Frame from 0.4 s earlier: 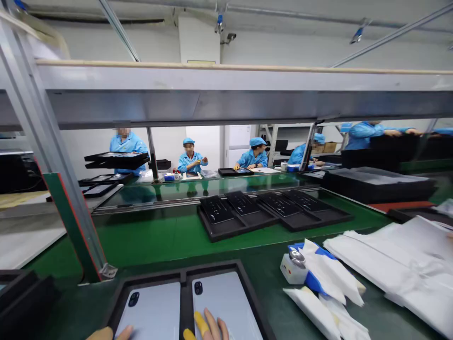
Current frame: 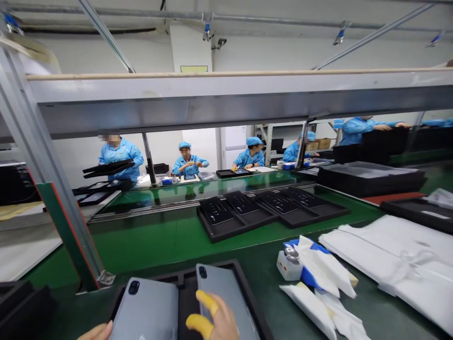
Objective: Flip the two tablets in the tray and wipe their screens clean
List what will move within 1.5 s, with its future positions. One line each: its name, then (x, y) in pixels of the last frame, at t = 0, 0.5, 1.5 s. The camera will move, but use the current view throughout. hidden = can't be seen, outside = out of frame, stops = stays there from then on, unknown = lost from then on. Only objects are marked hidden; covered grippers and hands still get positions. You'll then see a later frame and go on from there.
blue-gray tablet: (152, 322) (161, 317) (161, 293)
blue-gray tablet: (233, 307) (250, 298) (214, 286)

